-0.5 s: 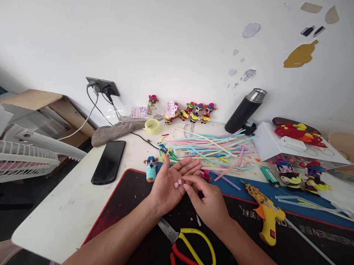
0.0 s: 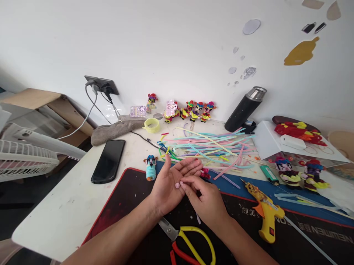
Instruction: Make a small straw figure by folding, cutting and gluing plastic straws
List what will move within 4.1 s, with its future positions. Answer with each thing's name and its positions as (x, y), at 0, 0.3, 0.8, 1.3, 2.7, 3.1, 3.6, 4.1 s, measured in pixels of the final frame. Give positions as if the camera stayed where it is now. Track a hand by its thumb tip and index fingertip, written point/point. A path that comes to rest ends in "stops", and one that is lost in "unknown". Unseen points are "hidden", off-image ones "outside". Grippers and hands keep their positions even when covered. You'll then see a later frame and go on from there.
small pink disc: (177, 185) (177, 185) (176, 184) (176, 186) (176, 186) (176, 186) (161, 170) (169, 176)
left hand: (171, 152)/(193, 159) (171, 152)/(192, 160) (169, 151)/(190, 158) (170, 152)/(191, 159) (170, 152)/(191, 160) (171, 152)/(192, 160) (151, 144)/(170, 145) (160, 146)/(178, 151)

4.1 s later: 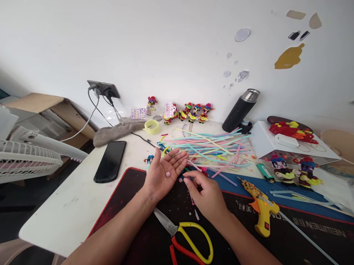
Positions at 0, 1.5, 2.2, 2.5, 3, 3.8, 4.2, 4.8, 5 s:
small pink disc: (181, 180) (191, 174) hidden hidden hidden (191, 175) stops
left hand: (160, 145)/(177, 150) (194, 177)/(195, 174) (194, 176)/(193, 174) (194, 177)/(192, 177) (195, 178)/(192, 179) (195, 176)/(192, 175) (195, 176)/(191, 177) (195, 174)/(195, 173) (196, 175)/(196, 172)
right hand: (186, 178)/(183, 177) (194, 174)/(193, 179) (193, 175)/(193, 180) (194, 174)/(193, 181) (194, 174)/(197, 183) (194, 172)/(194, 180) (195, 173)/(196, 181) stops

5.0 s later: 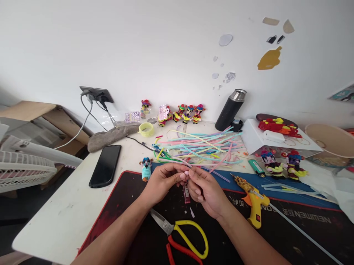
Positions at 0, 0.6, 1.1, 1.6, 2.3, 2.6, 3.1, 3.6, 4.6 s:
small pink disc: hidden hidden hidden hidden hidden hidden hidden (165, 169) (176, 175)
left hand: (188, 173)/(189, 170) (187, 175)/(184, 178) (186, 173)/(186, 176) (187, 174)/(188, 172) (190, 175)/(184, 177) (186, 171)/(184, 171) (175, 162)/(177, 156) (169, 161)/(176, 154) (173, 154)/(190, 162)
right hand: (189, 170)/(189, 179) (187, 170)/(190, 179) (188, 168)/(191, 178) (188, 170)/(190, 179) (188, 171)/(191, 180) (187, 170)/(188, 179) (187, 169)/(186, 178) (185, 170)/(186, 179) (179, 179)/(178, 177)

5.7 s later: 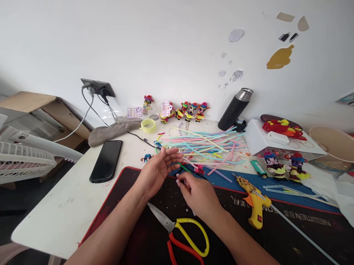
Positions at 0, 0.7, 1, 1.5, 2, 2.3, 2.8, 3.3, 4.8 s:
small pink disc: hidden (186, 177) (187, 176) (184, 178) (187, 175) (198, 166) (203, 162) (196, 165) hidden
small pink disc: (178, 182) (176, 185) (176, 185) (176, 188) (182, 173) (190, 168) (191, 160) (188, 164) hidden
left hand: (166, 146)/(178, 150) (176, 174)/(173, 176) (175, 185)/(174, 183) (175, 189)/(176, 188) (187, 173)/(184, 173) (195, 168)/(193, 165) (194, 161)/(194, 161) (195, 165)/(189, 168) (197, 163)/(190, 171)
right hand: (180, 181)/(178, 181) (186, 175)/(183, 177) (186, 175)/(183, 177) (184, 177)/(181, 178) (188, 173)/(184, 174) (198, 164)/(194, 165) (202, 161)/(198, 163) (196, 165)/(192, 165) (193, 167)/(190, 165)

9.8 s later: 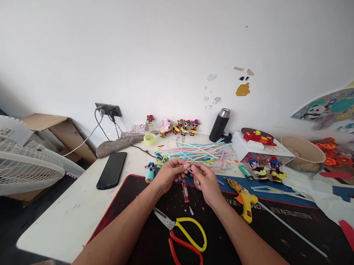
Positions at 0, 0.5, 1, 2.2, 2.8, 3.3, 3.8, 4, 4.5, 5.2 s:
small red glue tube: (185, 193) (185, 193) (185, 193) (189, 185) (191, 187) (196, 185) (199, 177) (201, 178) (200, 186) hidden
left hand: (191, 165)/(188, 167) (195, 169)/(190, 167) (184, 156)/(180, 158) (188, 163)/(185, 163) (187, 163)/(185, 163) (181, 156)/(180, 157) (184, 158)/(182, 161) (184, 159)/(183, 161) (186, 159)/(184, 161) (187, 161)/(185, 162)
right hand: (191, 165)/(188, 166) (191, 165)/(191, 168) (183, 175)/(185, 181) (183, 179)/(186, 180) (183, 178)/(185, 180) (188, 173)/(191, 180) (198, 165)/(188, 175) (200, 163)/(190, 177) (194, 169)/(192, 177) (187, 174)/(191, 188)

